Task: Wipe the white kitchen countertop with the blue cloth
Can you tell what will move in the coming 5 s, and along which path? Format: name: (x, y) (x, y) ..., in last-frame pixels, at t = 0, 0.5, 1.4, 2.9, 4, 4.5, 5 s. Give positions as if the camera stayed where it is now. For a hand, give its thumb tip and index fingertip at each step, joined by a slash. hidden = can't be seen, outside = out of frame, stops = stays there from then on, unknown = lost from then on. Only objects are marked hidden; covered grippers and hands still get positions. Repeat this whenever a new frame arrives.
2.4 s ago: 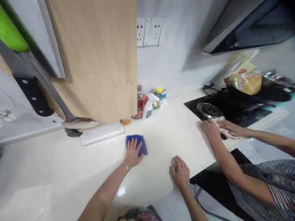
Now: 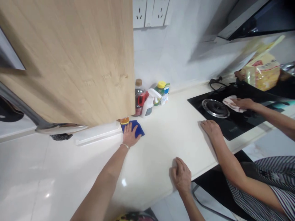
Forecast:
blue cloth: (132, 128) (123, 141) (100, 173) (146, 148) (156, 158) (142, 130) (138, 125)
right hand: (175, 167)/(175, 160) (175, 168)/(175, 160) (176, 169)/(176, 160) (137, 152)/(137, 144) (147, 161)/(146, 150) (134, 131)/(135, 124) (130, 125)/(131, 119)

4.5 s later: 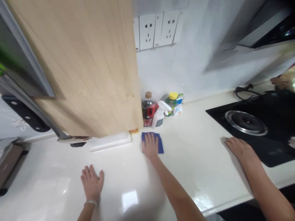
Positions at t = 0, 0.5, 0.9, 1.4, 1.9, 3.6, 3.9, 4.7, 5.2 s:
blue cloth: (153, 142) (148, 136) (161, 153) (210, 180) (179, 208) (178, 189) (181, 165) (173, 126) (173, 124)
right hand: (144, 142)/(145, 135) (139, 135)/(141, 129) (152, 158)/(151, 148) (199, 178)/(198, 165) (168, 206)/(171, 190) (169, 187)/(169, 173) (173, 163)/(174, 153) (167, 126)/(166, 120) (167, 124)/(166, 119)

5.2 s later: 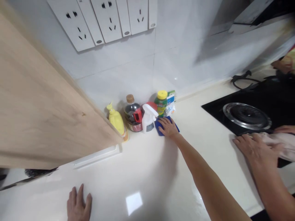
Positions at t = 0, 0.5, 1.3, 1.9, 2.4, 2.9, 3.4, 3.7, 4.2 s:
blue cloth: (166, 126) (169, 145) (146, 160) (143, 159) (143, 150) (141, 153) (140, 155) (137, 145) (136, 144)
right hand: (159, 127)/(158, 120) (162, 146)/(160, 137) (150, 164)/(142, 156) (139, 166)/(136, 156) (136, 152)/(138, 142) (146, 151)/(150, 147) (137, 160)/(132, 151) (132, 149)/(132, 139) (132, 149)/(130, 139)

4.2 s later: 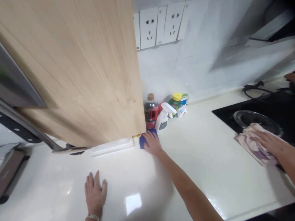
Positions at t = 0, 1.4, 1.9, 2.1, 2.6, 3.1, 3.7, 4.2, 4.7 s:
blue cloth: (149, 139) (145, 149) (145, 149) (149, 160) (183, 199) (189, 169) (177, 128) (179, 140) (155, 186)
right hand: (145, 144)/(143, 135) (141, 156)/(137, 146) (142, 155)/(138, 146) (148, 169)/(142, 158) (186, 212)/(175, 192) (186, 169)/(184, 157) (174, 127)/(174, 121) (176, 141)/(177, 133) (150, 188)/(151, 173)

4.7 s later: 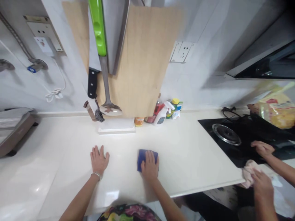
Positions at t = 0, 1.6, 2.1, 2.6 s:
blue cloth: (148, 161) (150, 138) (149, 130) (140, 146)
left hand: (106, 153)/(102, 147) (78, 152)/(74, 143) (77, 150)/(72, 145) unknown
right hand: (144, 161)/(146, 152) (147, 138)/(150, 133) (146, 128)/(150, 124) (137, 147)/(138, 139)

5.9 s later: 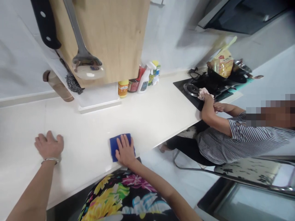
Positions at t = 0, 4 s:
blue cloth: (122, 147) (142, 132)
right hand: (116, 151)/(118, 138) (147, 128)/(148, 123)

